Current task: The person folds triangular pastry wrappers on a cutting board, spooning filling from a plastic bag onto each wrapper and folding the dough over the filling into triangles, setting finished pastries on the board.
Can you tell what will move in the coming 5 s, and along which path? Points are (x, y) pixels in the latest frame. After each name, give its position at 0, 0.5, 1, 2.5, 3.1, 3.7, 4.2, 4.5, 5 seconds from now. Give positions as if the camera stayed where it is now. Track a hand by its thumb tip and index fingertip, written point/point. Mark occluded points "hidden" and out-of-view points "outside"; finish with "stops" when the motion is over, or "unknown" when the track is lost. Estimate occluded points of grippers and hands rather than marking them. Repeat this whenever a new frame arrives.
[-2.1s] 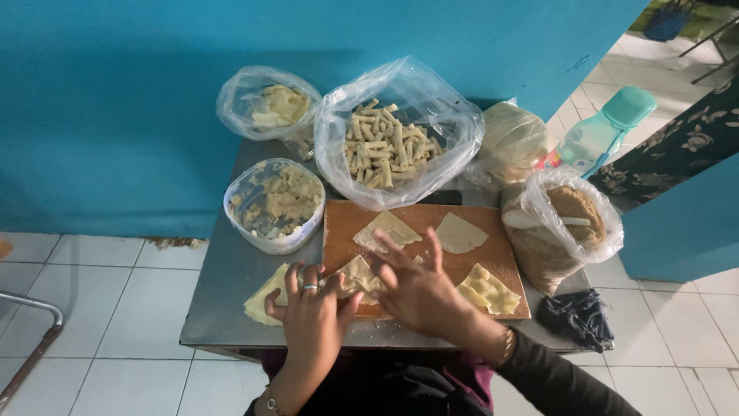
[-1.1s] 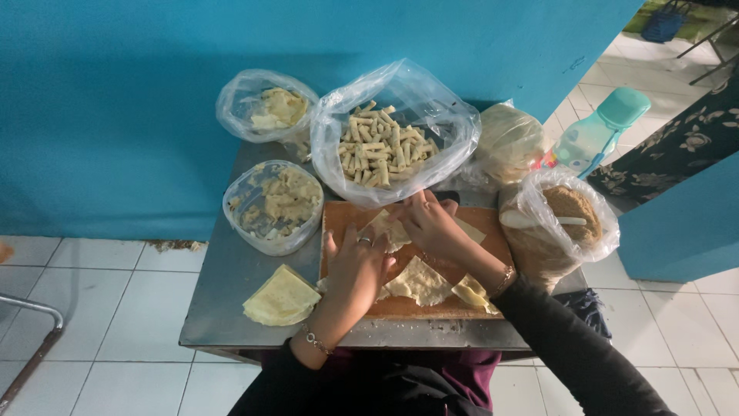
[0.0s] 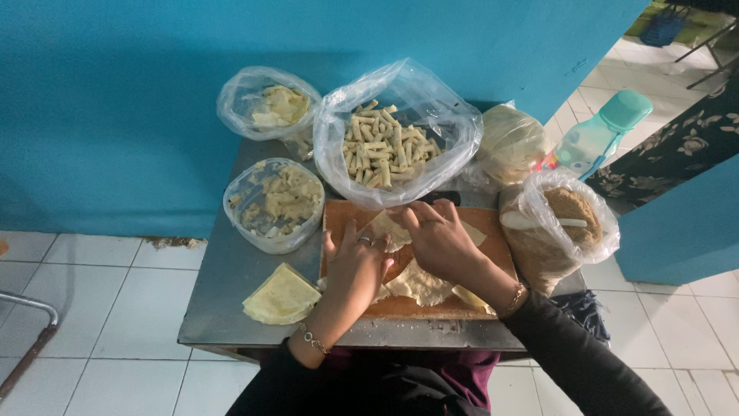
left hand: (389, 260)/(387, 238) (385, 260)/(385, 236) (387, 259)/(387, 235) (392, 262)/(387, 244) (473, 330)/(475, 296) (471, 333)/(472, 296) (473, 322)/(470, 295) (469, 329)/(471, 301) (473, 332)/(469, 304)
right hand: (417, 238)/(396, 210) (414, 239)/(398, 214) (417, 236)/(403, 217) (457, 250)/(447, 236) (505, 309)/(489, 275) (500, 310)/(478, 288) (489, 316)/(467, 288) (498, 308)/(469, 279) (496, 268)/(478, 227)

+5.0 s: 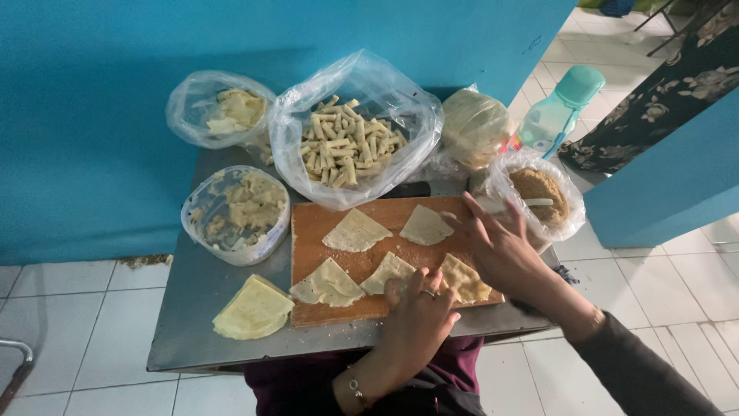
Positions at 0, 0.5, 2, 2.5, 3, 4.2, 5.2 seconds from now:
left hand: (457, 318)/(450, 292) (427, 264)/(417, 244) (437, 267)/(429, 236) (433, 265)/(422, 235) (429, 258)/(423, 239) (424, 371)/(410, 355) (353, 333)/(358, 337)
right hand: (473, 253)/(453, 214) (446, 240)/(432, 201) (441, 247)/(426, 215) (441, 253)/(416, 225) (439, 246)/(429, 199) (337, 249)/(325, 223) (337, 261)/(332, 238)

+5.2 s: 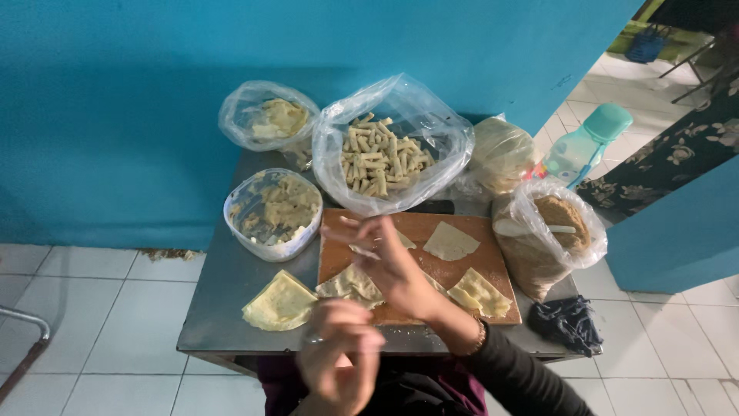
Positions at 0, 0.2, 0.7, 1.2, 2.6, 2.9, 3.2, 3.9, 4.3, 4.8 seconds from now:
white plastic spoon: (559, 229) (559, 229) (559, 229) (559, 229) (559, 229) (559, 229) (559, 229) (559, 229) (559, 229) (549, 216)
dark crumpled cloth: (566, 324) (566, 324) (566, 324) (566, 324) (566, 324) (566, 324) (568, 298) (568, 308) (572, 312) (569, 314)
left hand: (373, 335)/(376, 340) (335, 344)/(343, 330) (402, 328)/(398, 327) (411, 329)/(406, 329) (401, 318)/(398, 316) (518, 365)/(516, 341) (547, 347)/(551, 328) (556, 365)/(551, 331) (559, 369)/(553, 327) (566, 379)/(588, 325)
right hand: (360, 266)/(358, 244) (394, 256)/(397, 237) (614, 310)/(607, 303) (586, 330)/(569, 317) (566, 225)/(568, 210) (594, 302)/(593, 291) (583, 299)/(580, 281) (589, 334)/(580, 313) (562, 236)/(564, 223) (567, 217)/(568, 213)

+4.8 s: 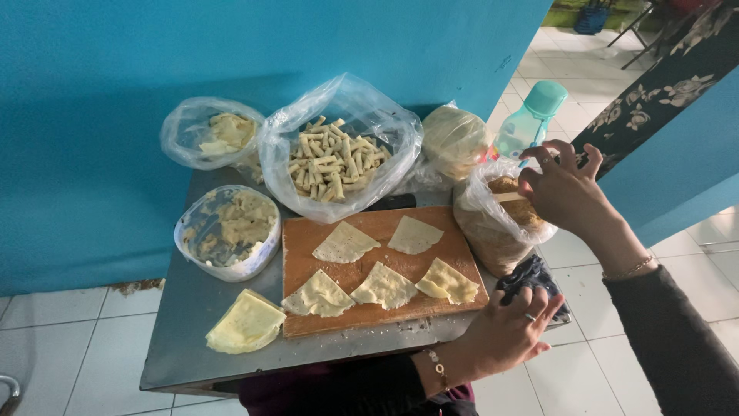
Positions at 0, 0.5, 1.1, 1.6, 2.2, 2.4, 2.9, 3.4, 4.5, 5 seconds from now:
white plastic spoon: (506, 196) (502, 198) (504, 203) (510, 211) (543, 190) (553, 185) (428, 267) (413, 277) (403, 265) (348, 281)
left hand: (546, 350)/(558, 295) (481, 339)/(479, 296) (377, 319)/(373, 296) (372, 314)/(369, 293) (362, 307)/(364, 290) (345, 301)/(346, 285) (355, 303)/(358, 290) (367, 315)/(378, 291) (335, 308)/(342, 288) (296, 326)/(317, 295)
right hand: (527, 194)/(528, 190) (509, 190)/(510, 180) (515, 202)/(521, 198) (511, 216)/(508, 200) (571, 187)/(568, 198) (593, 185)/(586, 207) (453, 257)/(455, 270) (439, 269)/(442, 276) (432, 257)/(435, 265) (369, 276)/(373, 274)

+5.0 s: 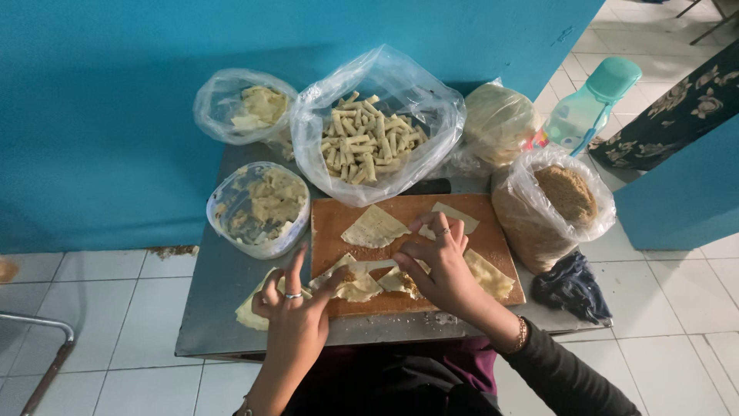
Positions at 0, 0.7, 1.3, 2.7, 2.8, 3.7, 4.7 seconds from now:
white plastic spoon: (374, 266) (380, 264) (458, 245) (551, 215) (558, 212) (541, 258) (510, 274)
left hand: (320, 305)/(342, 277) (331, 308)/(341, 283) (341, 285)/(335, 285) (352, 278)/(354, 270) (356, 280)/(358, 270) (446, 298)/(454, 282) (455, 294)/(476, 276)
right hand: (396, 261)/(400, 260) (405, 259)/(410, 264) (502, 239)/(497, 241) (560, 217)/(564, 214) (574, 209)/(570, 203) (586, 257)/(576, 272) (546, 276)/(540, 280)

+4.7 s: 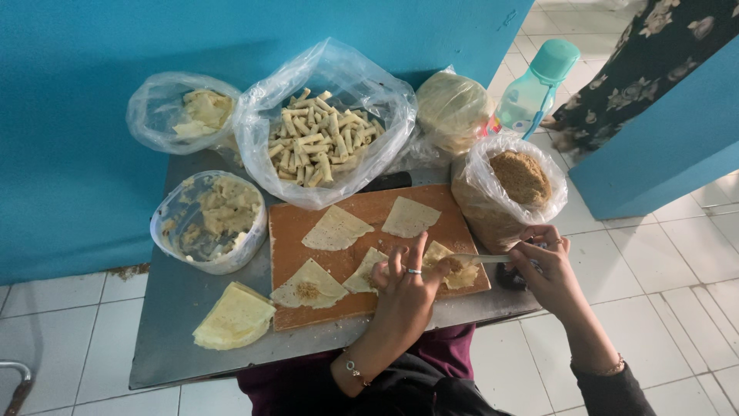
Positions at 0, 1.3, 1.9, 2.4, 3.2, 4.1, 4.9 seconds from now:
white plastic spoon: (479, 259) (368, 207) (363, 211) (365, 210) (426, 191) (426, 201) (426, 199)
left hand: (427, 285)/(446, 265) (319, 258)/(334, 227) (315, 251)/(335, 218) (317, 255)/(334, 224) (384, 234)/(399, 203) (398, 231)/(416, 207) (394, 233)/(406, 210)
right hand: (512, 257)/(508, 262) (391, 195)/(398, 200) (384, 200)/(389, 199) (385, 198)/(389, 197) (451, 177)/(451, 170) (450, 189)/(452, 183) (456, 192)/(454, 187)

